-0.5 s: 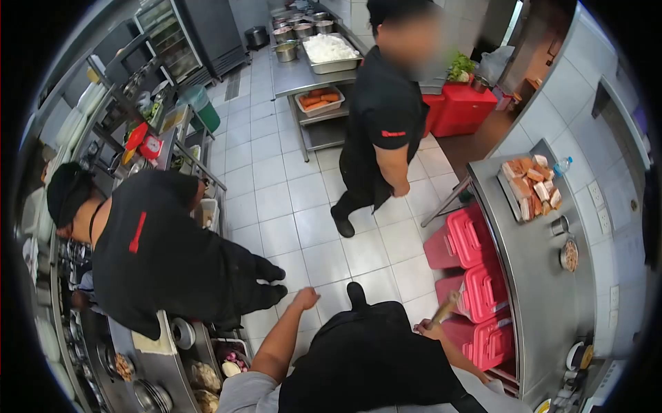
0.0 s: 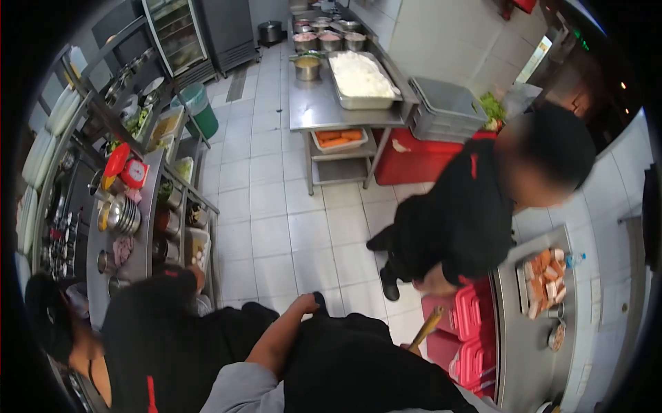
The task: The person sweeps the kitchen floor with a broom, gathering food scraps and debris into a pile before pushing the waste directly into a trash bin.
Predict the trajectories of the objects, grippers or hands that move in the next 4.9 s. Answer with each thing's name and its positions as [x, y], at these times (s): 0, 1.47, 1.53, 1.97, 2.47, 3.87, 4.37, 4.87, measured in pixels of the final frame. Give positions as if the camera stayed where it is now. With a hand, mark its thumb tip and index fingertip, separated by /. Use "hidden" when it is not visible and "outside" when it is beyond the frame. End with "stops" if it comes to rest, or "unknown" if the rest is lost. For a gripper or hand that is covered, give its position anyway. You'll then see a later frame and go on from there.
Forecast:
wooden-handled broom with black bristles: [425, 330] [312, 193] [299, 195] [267, 163] [230, 157] [290, 307] [336, 398] outside
left hand: [319, 306]/[312, 303] [224, 98]/[221, 103] [218, 102]/[215, 107] [215, 135]/[216, 136] [251, 101]/[251, 101] [343, 234]/[345, 236] [369, 244]/[368, 237] [449, 389]/[448, 386]
right hand: [395, 348]/[399, 353] [298, 177]/[296, 183] [291, 184]/[288, 190] [264, 161]/[265, 162] [231, 156]/[233, 157] [287, 296]/[287, 296] [336, 394]/[334, 392] outside

